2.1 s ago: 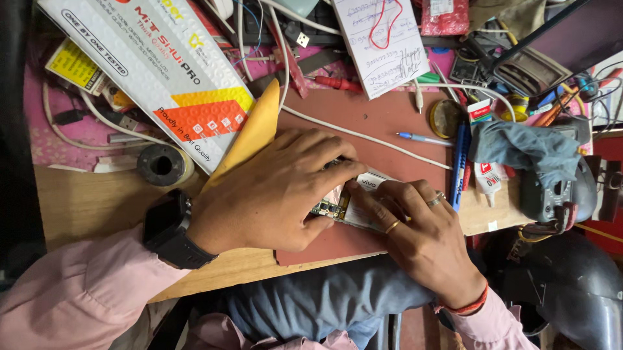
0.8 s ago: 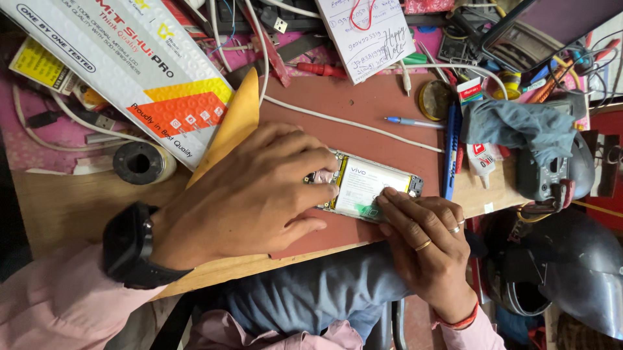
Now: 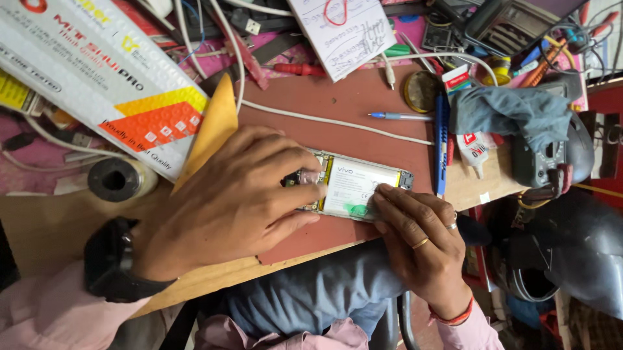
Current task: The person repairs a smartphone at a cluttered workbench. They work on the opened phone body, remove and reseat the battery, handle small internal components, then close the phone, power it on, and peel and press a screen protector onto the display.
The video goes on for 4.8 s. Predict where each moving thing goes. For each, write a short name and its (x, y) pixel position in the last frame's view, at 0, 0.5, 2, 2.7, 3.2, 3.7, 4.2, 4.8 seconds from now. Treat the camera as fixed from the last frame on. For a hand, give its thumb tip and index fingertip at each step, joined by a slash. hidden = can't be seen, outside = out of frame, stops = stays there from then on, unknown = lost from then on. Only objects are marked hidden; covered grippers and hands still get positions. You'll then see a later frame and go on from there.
black smartphone: (341, 185) (346, 188) (365, 198) (355, 180) (329, 154) (314, 162) stops
left hand: (312, 224)/(316, 191) (343, 216)/(349, 160) (336, 201)/(369, 167) (316, 183)/(347, 161) (332, 169)/(315, 77) (323, 171)/(315, 76) (330, 181)/(322, 79) (333, 181)/(322, 79)
right hand: (378, 217)/(378, 197) (370, 221)/(382, 201) (363, 240)/(389, 174) (379, 208)/(380, 166) (339, 188)/(352, 175) (373, 189)/(382, 170) (357, 191)/(358, 176) (356, 190)/(358, 175)

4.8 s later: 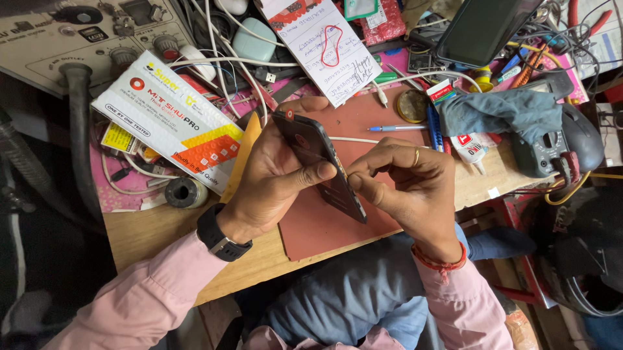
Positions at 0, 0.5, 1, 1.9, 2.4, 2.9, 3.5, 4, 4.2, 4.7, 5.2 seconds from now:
black smartphone: (319, 164) (319, 165) (319, 165) (319, 165) (328, 152) (345, 152) (351, 159) (350, 160) (350, 161) (349, 173) (351, 174)
left hand: (332, 174)/(318, 104) (332, 174)/(319, 104) (331, 173)/(318, 103) (332, 174)/(318, 102) (327, 163)/(320, 109) (335, 171)/(334, 142) (322, 164)/(336, 160) (324, 180)/(333, 163) (326, 180)/(333, 160) (320, 187)/(331, 148) (317, 189)/(329, 149)
right hand: (354, 182)/(354, 170) (354, 182)/(354, 170) (353, 183)/(355, 171) (355, 184)/(356, 172) (351, 186)/(354, 166) (359, 178)/(362, 161) (363, 182)/(366, 168) (361, 181)/(366, 170) (360, 183)/(364, 168) (361, 188)/(367, 170) (364, 188)/(371, 172)

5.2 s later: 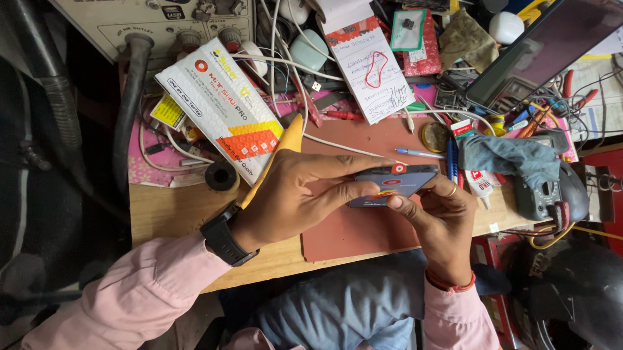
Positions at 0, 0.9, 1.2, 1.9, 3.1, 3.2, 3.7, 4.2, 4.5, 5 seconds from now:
black smartphone: (391, 185) (387, 190) (387, 190) (372, 183) (379, 182) (378, 181) (381, 182) stops
left hand: (369, 191)/(388, 157) (348, 156)/(370, 149) (350, 157)/(369, 150) (373, 182)/(376, 155) (369, 185)/(374, 152) (370, 185)/(374, 152) (374, 185)/(378, 159) (375, 184)/(382, 161) stops
right hand: (392, 201)/(402, 188) (392, 214)/(402, 200) (392, 214)/(402, 201) (395, 192)/(407, 168) (394, 179)/(409, 177) (394, 179)/(409, 177) (395, 182)/(412, 180) (396, 181)/(414, 179) (401, 178)/(419, 175) (388, 175)/(416, 157)

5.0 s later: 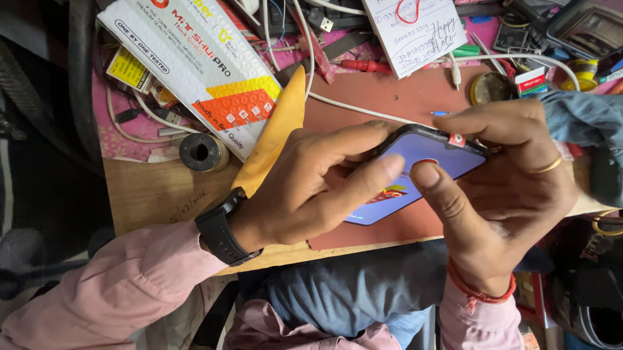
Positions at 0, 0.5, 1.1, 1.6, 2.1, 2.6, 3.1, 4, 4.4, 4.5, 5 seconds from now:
black smartphone: (409, 173) (405, 179) (404, 180) (405, 181) (400, 159) (396, 165) (409, 172) (439, 171) (414, 173) stops
left hand: (393, 167)/(414, 136) (380, 163)/(405, 147) (379, 165)/(396, 163) (385, 184)/(412, 144) (390, 167)/(388, 137) (375, 149)/(386, 142) (365, 141)/(396, 134) (386, 208)/(420, 123) (383, 178)/(413, 128) (381, 171)/(415, 127) (379, 168)/(410, 147)
right hand: (417, 159)/(463, 132) (408, 173)/(447, 146) (406, 175)/(445, 151) (412, 174)/(451, 143) (384, 192)/(394, 157) (384, 197)/(388, 167) (401, 199)/(404, 169) (437, 196)/(437, 170) (416, 196)/(417, 166) stops

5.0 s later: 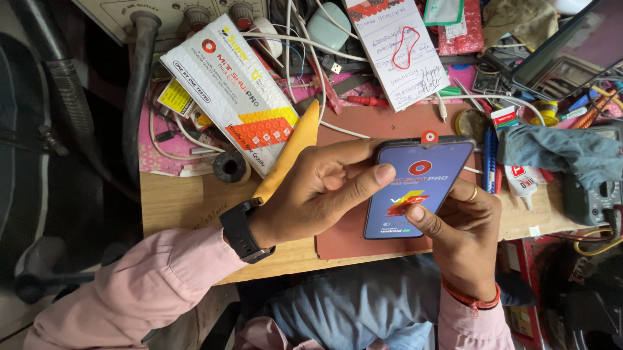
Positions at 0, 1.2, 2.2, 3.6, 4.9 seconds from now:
left hand: (384, 178)/(407, 163) (370, 171)/(399, 156) (368, 170)/(400, 153) (378, 183)/(399, 144) (337, 114)/(359, 124)

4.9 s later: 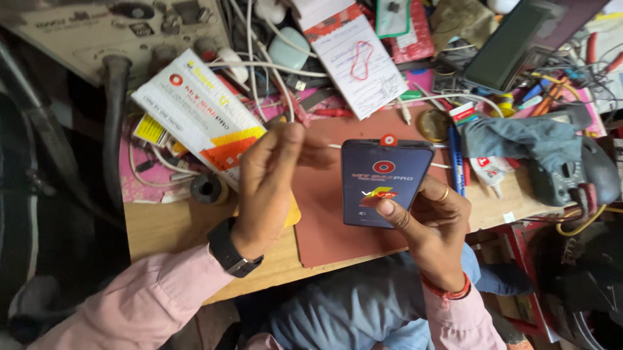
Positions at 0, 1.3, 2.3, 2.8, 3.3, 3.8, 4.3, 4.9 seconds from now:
black smartphone: (383, 182) (438, 164) (427, 166) (427, 166) (424, 164) (421, 164) (394, 170) (379, 178)
left hand: (294, 130)/(319, 136) (323, 152)/(334, 168) (311, 146)/(301, 190) (315, 148)/(302, 188) (312, 142)/(301, 184) (304, 136)/(310, 171) (366, 194)/(372, 169) (363, 197)/(366, 182)
right hand: (382, 203)/(386, 179) (431, 186)/(430, 171) (423, 187)/(422, 173) (423, 187)/(421, 173) (420, 185)/(420, 170) (417, 185)/(416, 170) (395, 191)/(396, 180) (380, 199)/(380, 178)

